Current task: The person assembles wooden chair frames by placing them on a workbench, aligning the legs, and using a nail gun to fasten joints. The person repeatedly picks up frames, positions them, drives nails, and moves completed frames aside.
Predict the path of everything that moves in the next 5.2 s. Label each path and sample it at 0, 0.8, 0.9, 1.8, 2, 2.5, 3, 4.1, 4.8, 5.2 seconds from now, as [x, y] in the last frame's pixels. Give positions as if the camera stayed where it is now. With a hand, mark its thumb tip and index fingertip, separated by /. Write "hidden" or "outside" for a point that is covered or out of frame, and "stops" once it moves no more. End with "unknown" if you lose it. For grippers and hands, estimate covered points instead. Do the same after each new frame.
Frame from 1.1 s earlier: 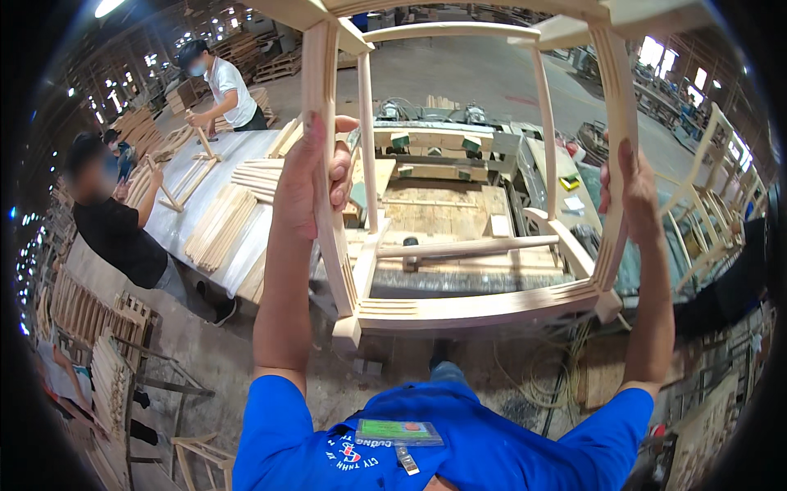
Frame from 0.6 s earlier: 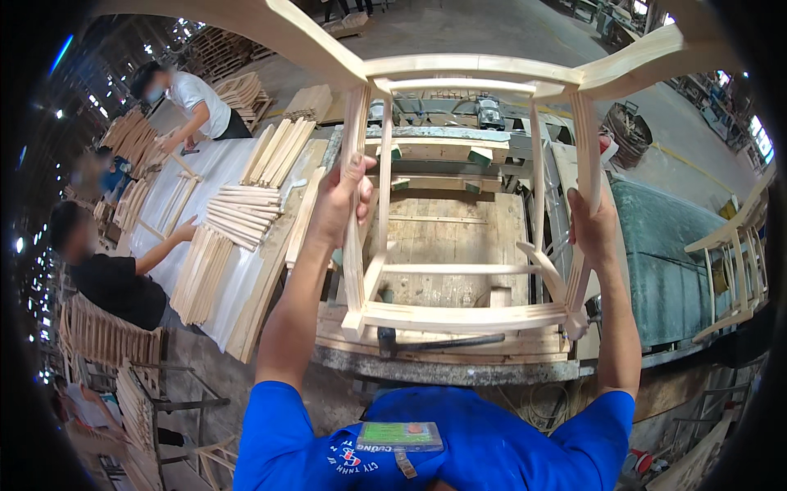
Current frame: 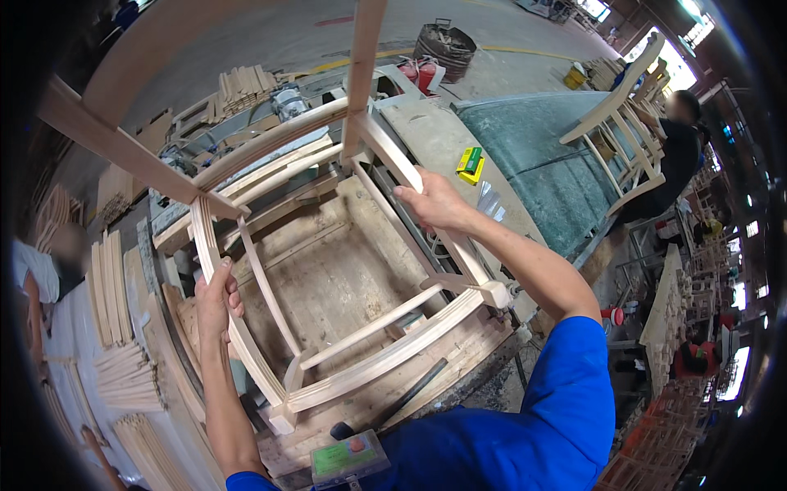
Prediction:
light wooden chair frame: [330, 245] [300, 268] [300, 267] [298, 279] [299, 286] [293, 289] [296, 285] [298, 289] [292, 285] [289, 285]
black rubber mallet: [396, 406] [396, 406] [396, 406] [396, 406] [396, 406] [396, 406] [387, 413] [389, 394] [351, 386] [351, 386]
left hand: [224, 263]/[226, 278] [237, 282]/[236, 287] [236, 287]/[227, 285] [246, 323]/[213, 307] [240, 327]/[209, 317] [238, 328]/[211, 313] [239, 326]/[213, 310] [242, 320]/[209, 306] [235, 318]/[205, 299] [235, 322]/[205, 301]
right hand: [395, 192]/[398, 187] [352, 230]/[356, 228] [354, 237]/[358, 228] [366, 269]/[367, 256] [449, 273]/[453, 264] [452, 354]/[452, 350] [401, 420]/[392, 411] [424, 395]/[420, 383] [540, 271]/[546, 247] [387, 268]/[387, 259]

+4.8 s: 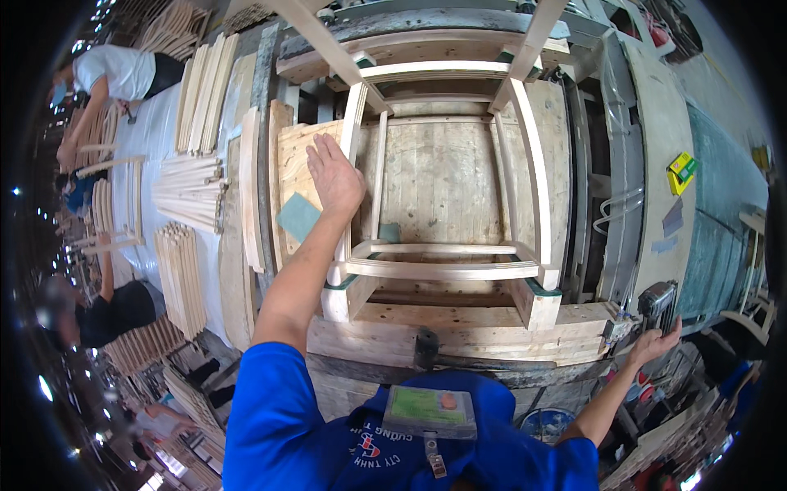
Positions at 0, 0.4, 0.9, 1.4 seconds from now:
left hand: [351, 170]/[324, 136] [349, 174]/[323, 139] [347, 171]/[325, 138] [358, 153]/[322, 123]
right hand: [662, 328]/[683, 312] [558, 216]/[560, 203] [540, 206]/[532, 210] [540, 206]/[533, 213]

